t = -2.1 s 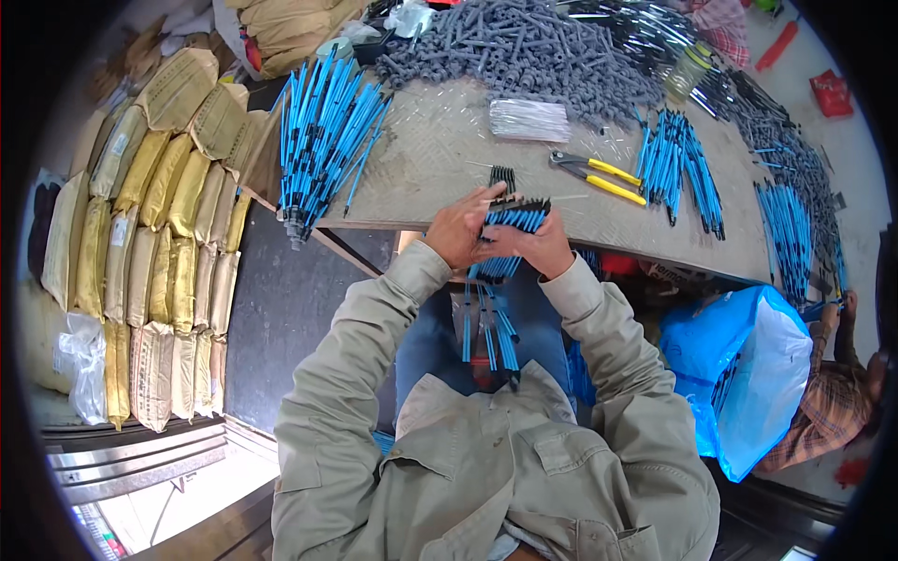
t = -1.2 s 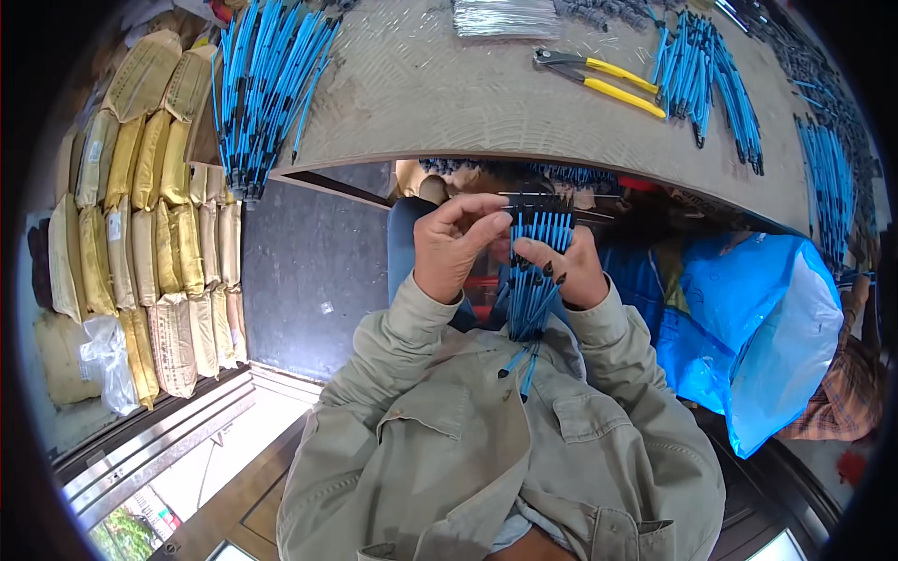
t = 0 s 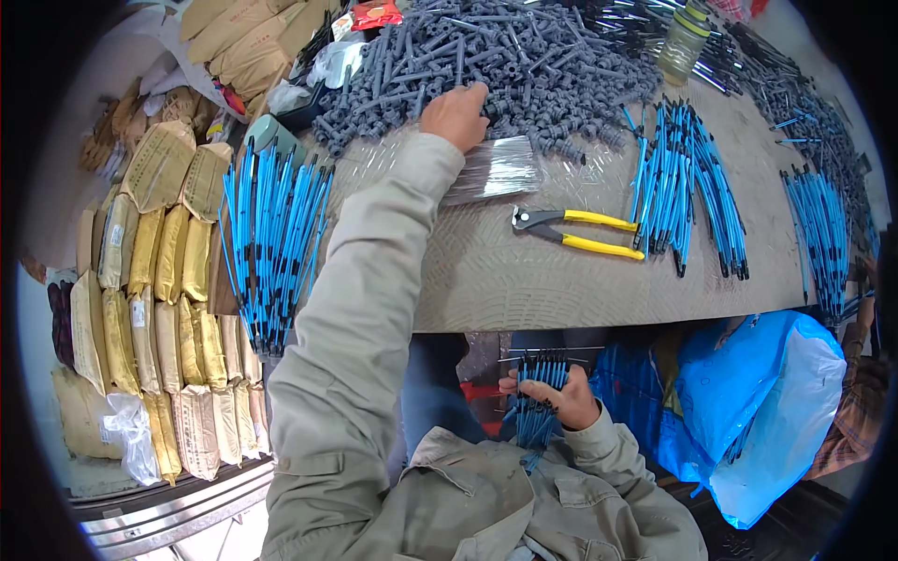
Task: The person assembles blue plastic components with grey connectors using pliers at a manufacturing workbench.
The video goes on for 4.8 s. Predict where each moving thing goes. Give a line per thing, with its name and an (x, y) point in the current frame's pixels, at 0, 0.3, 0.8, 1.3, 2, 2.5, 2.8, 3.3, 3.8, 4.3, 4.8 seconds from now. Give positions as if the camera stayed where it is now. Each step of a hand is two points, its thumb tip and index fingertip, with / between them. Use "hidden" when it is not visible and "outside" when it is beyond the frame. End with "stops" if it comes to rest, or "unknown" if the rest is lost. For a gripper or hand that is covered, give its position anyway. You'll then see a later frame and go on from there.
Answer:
bundle of blue umbrella ribs: (537, 400) (541, 410) (522, 438) (518, 452) (524, 444) (525, 439) (524, 440) (522, 447) (509, 444) (510, 451) (507, 457)
grey plastic connector: hidden hidden (471, 384) (482, 389) (494, 381) (496, 382) (498, 383) (493, 392) (474, 382) (488, 396) (474, 408)
left hand: (488, 115)/(484, 94) (477, 109)/(470, 90) (460, 388)/(467, 358) (465, 393)/(476, 360) (473, 391)/(488, 363) (493, 404)/(487, 363) (494, 411)/(488, 370) (498, 416)/(485, 374) (472, 400)/(467, 367) (489, 417)/(481, 382) (475, 429)/(470, 394)
right hand: (526, 386)/(516, 374) (531, 396)/(521, 384) (508, 425)/(496, 409) (502, 436)/(495, 402) (509, 430)/(505, 388) (510, 422)/(508, 395) (507, 425)/(505, 400) (507, 430)/(504, 402) (497, 423)/(495, 394) (546, 419)/(548, 396) (490, 444)/(501, 409)

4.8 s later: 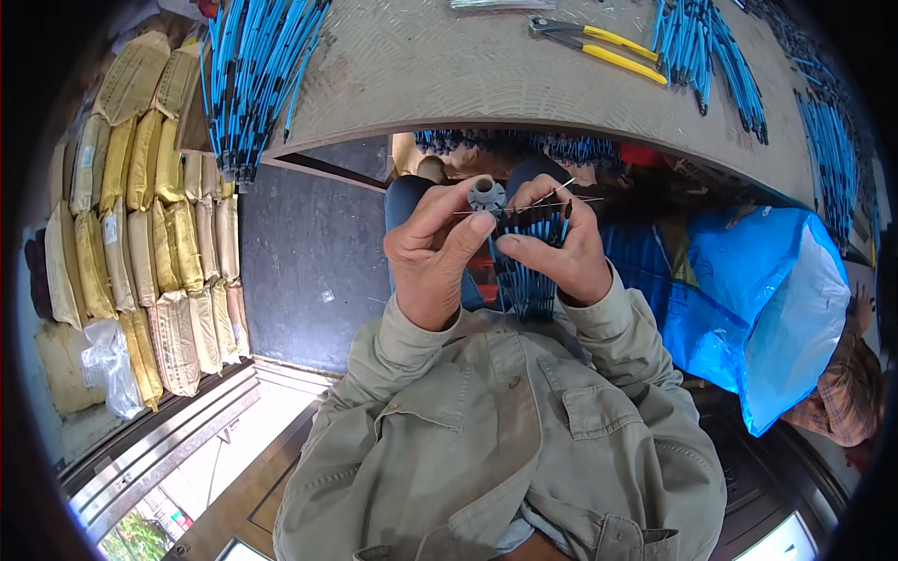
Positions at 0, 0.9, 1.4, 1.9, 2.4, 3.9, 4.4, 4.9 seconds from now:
bundle of blue umbrella ribs: (528, 269) (526, 270) (527, 274) (525, 274) (522, 283) (540, 252) (508, 234) (511, 230)
grey plastic connector: (485, 195) (475, 214) (476, 230) (480, 228) (475, 258) (518, 219) (471, 194) (463, 186)
left hand: (487, 223)/(480, 180) (473, 235)/(472, 192) (458, 248)/(486, 211) (470, 257)/(480, 212) (457, 266)/(482, 235) (521, 256)/(519, 195) (481, 219)/(468, 176) (470, 210)/(464, 168)
right hand: (506, 249)/(517, 208) (503, 246)/(507, 217) (501, 271)/(506, 237) (504, 265)/(512, 221) (503, 280)/(505, 263) (515, 258)/(547, 245) (497, 240)/(512, 214) (500, 226)/(497, 201)

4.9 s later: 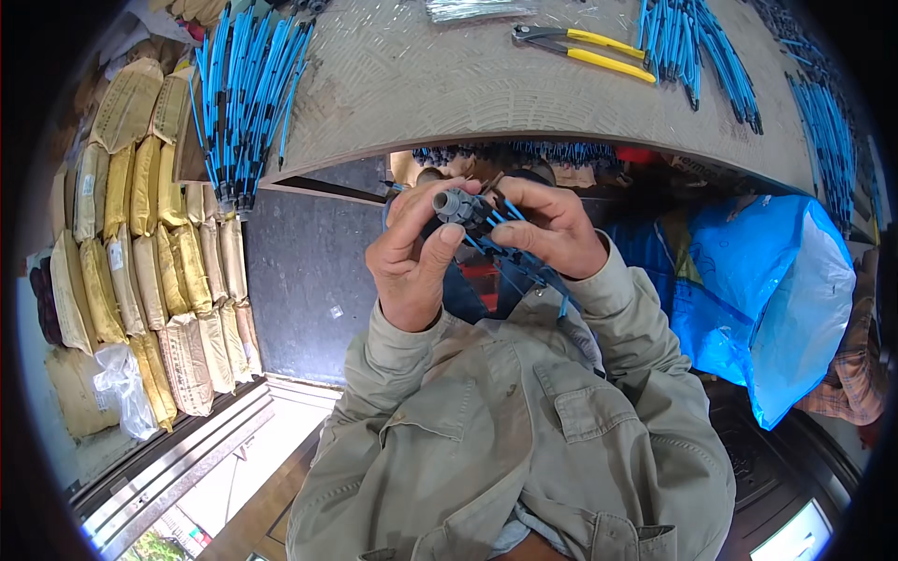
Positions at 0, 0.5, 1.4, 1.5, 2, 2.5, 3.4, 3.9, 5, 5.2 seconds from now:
bundle of blue umbrella ribs: (505, 245) (507, 245) (494, 246) (491, 247) (486, 246) (476, 258) (510, 270) (504, 298) (366, 295) (362, 294)
grey plastic connector: (455, 206) (463, 212) (435, 216) (433, 221) (440, 234) (418, 250) (464, 275) (433, 290) (358, 275) (355, 274)
yellow-handled pliers: (582, 48) (582, 48) (582, 48) (582, 48) (582, 48) (582, 48) (582, 48) (582, 48) (473, 195) (473, 195)
left hand: (463, 230)/(455, 187) (472, 235)/(465, 192) (447, 233)/(442, 196) (445, 233)/(441, 197) (460, 241)/(449, 208) (427, 263)/(434, 218) (498, 264)/(482, 243) (478, 283)/(448, 270) (385, 270)/(359, 257) (382, 270)/(355, 254)
right hand: (495, 242)/(490, 218) (499, 261)/(495, 221) (499, 233)/(482, 200) (500, 234)/(473, 204) (510, 251)/(481, 222) (486, 260)/(485, 247) (520, 282)/(526, 274) (535, 263)/(532, 254) (452, 171)/(427, 170) (449, 156)/(423, 163)

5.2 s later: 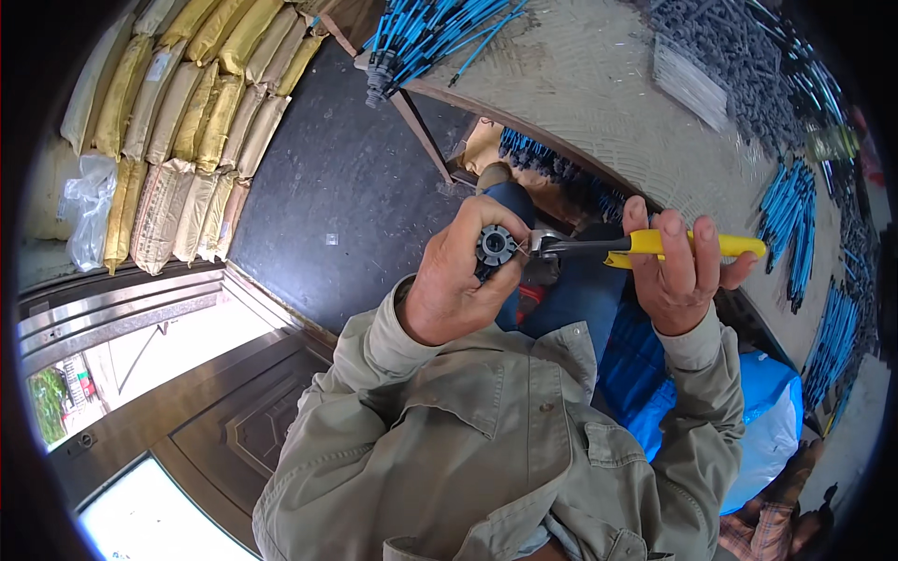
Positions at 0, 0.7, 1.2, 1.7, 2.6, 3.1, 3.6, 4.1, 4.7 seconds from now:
bundle of blue umbrella ribs: (491, 266) (484, 266) (497, 313) (501, 292) (499, 283) (491, 273) (497, 273) (488, 294) (501, 289)
grey plastic connector: (495, 244) (488, 247) (492, 309) (485, 304) (499, 275) (489, 253) (481, 232) (461, 296) (479, 285)
yellow-handled pliers: (634, 247) (597, 248) (586, 345) (584, 353) (590, 293) (542, 336) (604, 245) (552, 236) (610, 281)
left hand: (520, 255)/(517, 228) (508, 262)/(506, 232) (519, 369)/(550, 301) (500, 375)/(540, 300) (535, 339)/(547, 257) (460, 343)/(540, 245) (459, 322)/(526, 189) (520, 295)/(525, 263) (522, 298)/(517, 278)
right hand: (635, 203)/(643, 206) (609, 221)/(628, 217) (635, 394)/(599, 350) (629, 410)/(582, 350) (619, 318)/(618, 285) (590, 356)/(560, 413) (547, 285)/(544, 286) (512, 288)/(515, 267) (611, 240)/(619, 243)

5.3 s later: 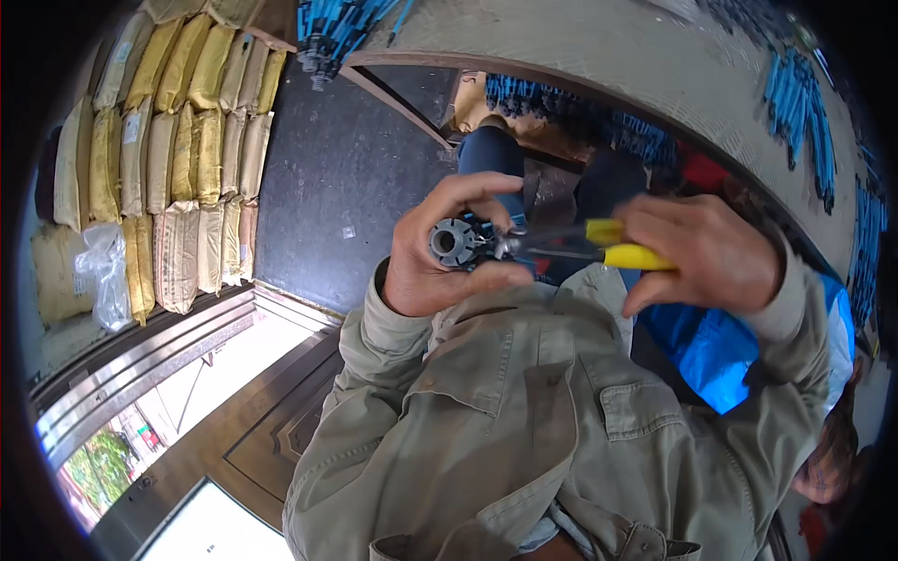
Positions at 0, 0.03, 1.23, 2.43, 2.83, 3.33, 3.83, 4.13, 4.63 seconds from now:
bundle of blue umbrella ribs: (488, 241) (488, 249) (481, 235) (475, 224) (488, 246) (466, 237) (466, 252) stops
grey plastic connector: (452, 241) (452, 249) (447, 231) (434, 214) (436, 240) (421, 239) (402, 246) (399, 248) (407, 260)
yellow-handled pliers: (589, 243) (588, 255) (576, 251) (557, 221) (585, 238) (546, 264) (526, 266) (529, 268) (525, 277)
left hand: (524, 274)/(503, 204) (524, 284)/(507, 206) (505, 314)/(515, 218) (504, 265)/(490, 195) (505, 295)/(493, 225) (481, 289)/(478, 213) (408, 297)/(461, 217) (399, 304)/(460, 217) (420, 315)/(468, 228)
right hand: (625, 268)/(625, 218) (628, 284)/(622, 230) (633, 296)/(598, 246) (590, 272)/(616, 229) (632, 291)/(628, 246) (586, 291)/(594, 263) (548, 313)/(556, 284) (549, 317)/(552, 289) (540, 309)/(543, 284)

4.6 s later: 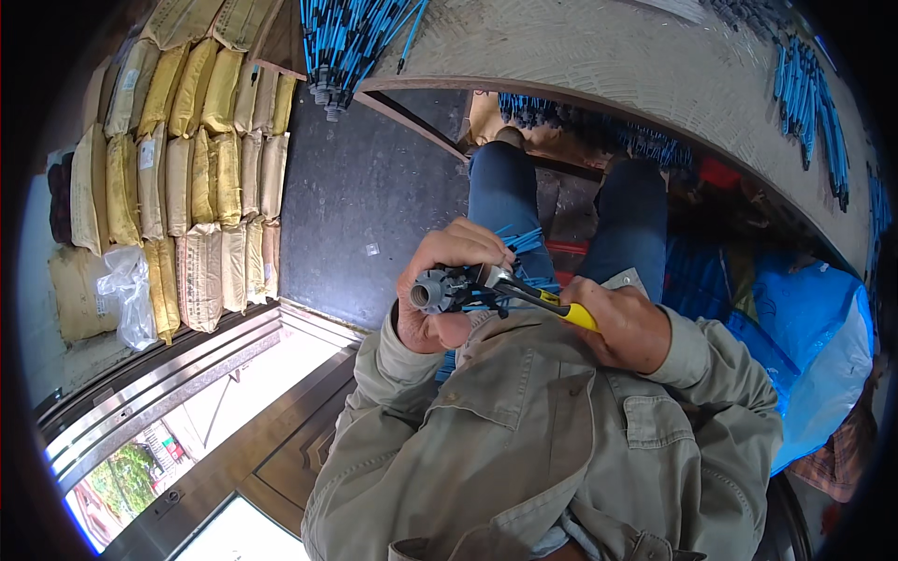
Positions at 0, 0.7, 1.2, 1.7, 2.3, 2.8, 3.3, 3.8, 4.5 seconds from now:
bundle of blue umbrella ribs: (491, 280) (487, 289) (521, 298) (533, 290) (430, 247) (503, 283) (538, 292) (552, 320) (519, 307)
grey plastic connector: (432, 292) (436, 294) (476, 286) (499, 286) (270, 234) hidden hidden hidden hidden
yellow-handled pliers: (547, 299) (563, 294) (618, 279) (634, 274) (648, 54) (661, 62) stops
left hand: (447, 345)/(490, 255) (453, 353)/(491, 260) (497, 356)/(523, 251) (528, 346)/(541, 251) (257, 256)/(277, 208) (418, 201)/(447, 195) (497, 263)/(515, 253) (519, 337)/(524, 316) (467, 328)/(497, 308)
right hand: (564, 328)/(566, 303) (606, 313)/(597, 294) (673, 307)/(654, 284) (696, 292)/(659, 262) (650, 96)/(655, 45) (513, 292)/(487, 275) (559, 275)/(546, 269) (559, 333)/(558, 310) (556, 296)/(568, 287)

